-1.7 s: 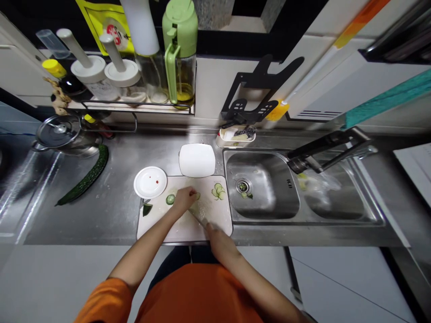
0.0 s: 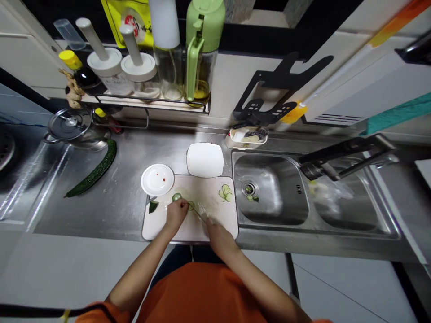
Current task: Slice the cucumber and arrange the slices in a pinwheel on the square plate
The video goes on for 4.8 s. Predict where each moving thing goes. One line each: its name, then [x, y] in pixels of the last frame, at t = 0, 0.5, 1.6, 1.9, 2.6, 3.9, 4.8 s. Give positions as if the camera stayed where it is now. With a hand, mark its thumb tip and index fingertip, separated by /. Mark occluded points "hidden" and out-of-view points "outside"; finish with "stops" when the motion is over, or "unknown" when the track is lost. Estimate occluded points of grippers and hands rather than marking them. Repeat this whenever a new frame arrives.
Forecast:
black-handled kitchen knife: [202, 217] [207, 222] [220, 223] [225, 214] [232, 201] [237, 200] [237, 200]
white square plate: [205, 160] [205, 160] [205, 160] [205, 160] [205, 160] [207, 164] [205, 202]
left hand: [185, 205]/[188, 205] [186, 205]/[188, 207] [172, 197]/[173, 195] [172, 198]/[174, 196] [174, 191]/[175, 186] [191, 176]/[187, 176] [187, 215]/[182, 216]
right hand: [216, 230]/[207, 221] [225, 242]/[214, 227] [227, 239]/[219, 221] unknown

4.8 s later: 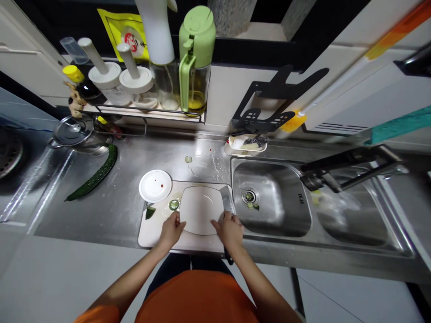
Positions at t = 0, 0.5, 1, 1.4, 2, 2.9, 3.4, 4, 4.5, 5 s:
thin cucumber slice: hidden hidden hidden hidden [194, 212] [200, 209] [203, 197] [202, 194] stops
left hand: [183, 222]/[178, 223] [183, 221]/[179, 220] [168, 207]/[172, 203] [171, 208]/[172, 207] [193, 213]/[192, 212] [198, 209]/[198, 203] [199, 195]/[201, 196] [199, 190]/[199, 189] [199, 200]/[203, 194] [199, 204]/[204, 195]
right hand: [214, 220]/[225, 216] [214, 220]/[224, 215] [214, 221]/[224, 215] [215, 220]/[224, 213] [197, 213]/[196, 215] [204, 214]/[203, 213] [208, 204]/[205, 203] [206, 199]/[203, 199] [205, 204]/[203, 199] [204, 207]/[202, 199]

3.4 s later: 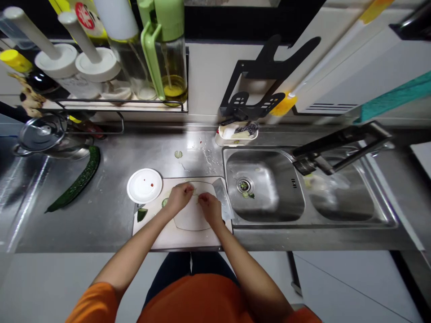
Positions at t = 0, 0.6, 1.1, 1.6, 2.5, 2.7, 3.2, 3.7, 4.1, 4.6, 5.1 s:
left hand: [191, 191]/[193, 192] [191, 185]/[191, 185] [192, 196]/[196, 189] [192, 200]/[196, 191] [189, 199]/[196, 189] [185, 198]/[190, 188] [163, 208]/[163, 203] [162, 204]/[165, 199] [163, 204]/[165, 201] [162, 204]/[163, 203] [182, 205]/[183, 204]
right hand: [201, 199]/[198, 198] [199, 194]/[196, 195] [198, 200]/[196, 195] [197, 203]/[195, 195] [197, 203]/[194, 196] [198, 204]/[195, 196] [199, 211]/[196, 204] [198, 215]/[194, 208] [197, 216]/[193, 210] [196, 215]/[192, 210] [186, 205]/[186, 205]

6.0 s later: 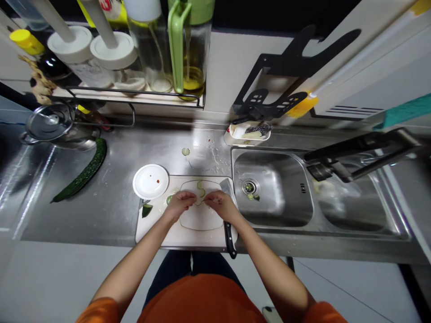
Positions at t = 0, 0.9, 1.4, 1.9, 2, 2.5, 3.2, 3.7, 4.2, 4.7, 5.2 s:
thin cucumber slice: [199, 201] [200, 188] stops
thin cucumber slice: hidden hidden hidden hidden hidden hidden hidden hidden [179, 207] [197, 214] [206, 215]
left hand: [197, 199]/[196, 197] [196, 190]/[197, 189] [196, 191]/[197, 190] [196, 191]/[196, 188] [196, 191]/[197, 191] [195, 190]/[197, 191] [167, 204]/[167, 197] [166, 203]/[169, 201] [177, 207]/[176, 206] [196, 212]/[196, 213] [207, 210]/[205, 208]
right hand: [206, 200]/[204, 201] [206, 185]/[206, 187] [205, 186]/[205, 187] [205, 186]/[206, 188] [206, 187]/[206, 189] [204, 195]/[205, 191] [203, 215]/[203, 211] [201, 222]/[201, 218] [197, 216]/[193, 208] [201, 211]/[201, 213] [211, 215]/[209, 216]

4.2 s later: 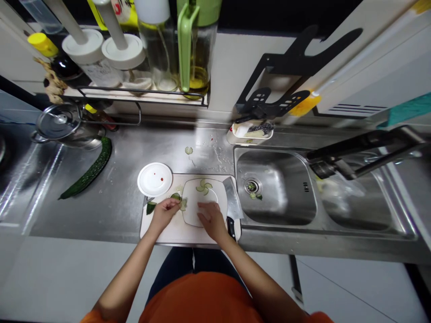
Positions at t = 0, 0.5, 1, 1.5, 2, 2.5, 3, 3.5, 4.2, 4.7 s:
thin cucumber slice: [183, 205] [200, 211] [208, 213] [214, 207] [215, 204] [218, 204] stops
left hand: [181, 205]/[180, 203] [200, 209]/[200, 210] [211, 207]/[208, 206] [214, 204]/[211, 203] [212, 203]/[213, 202] [211, 204]/[213, 202] [213, 206]/[214, 204] [213, 206]/[214, 203] [176, 199]/[176, 192] [172, 200]/[174, 194]
right hand: [200, 213]/[197, 205] [204, 208]/[204, 210] [215, 212]/[213, 212] [224, 204]/[220, 205] [223, 198]/[223, 201] [228, 200]/[226, 199] [222, 217]/[222, 203] [221, 215]/[223, 202] [218, 219]/[217, 207] [213, 223]/[213, 211]

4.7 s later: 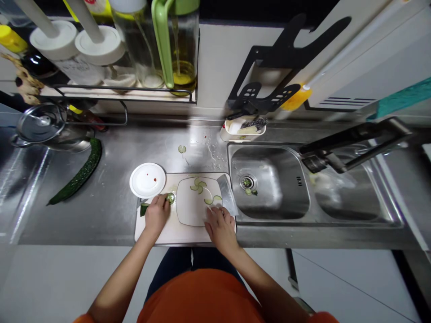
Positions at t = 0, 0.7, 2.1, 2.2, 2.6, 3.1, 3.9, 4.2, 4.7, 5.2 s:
thin cucumber slice: hidden [177, 201] [211, 213] [211, 212] [214, 203] [214, 200] [213, 204] [212, 205] [214, 202] [214, 199]
left hand: [166, 201]/[168, 194] [174, 205]/[174, 205] [211, 209]/[210, 204] [211, 208]/[210, 202] [210, 200]/[213, 195] [212, 196]/[214, 194] [215, 202]/[212, 199] [213, 201]/[211, 200] stops
right hand: [208, 222]/[207, 209] [203, 220]/[199, 211] [216, 217]/[214, 217] [217, 215]/[215, 216] [220, 210]/[217, 209] [219, 205]/[214, 204] stops

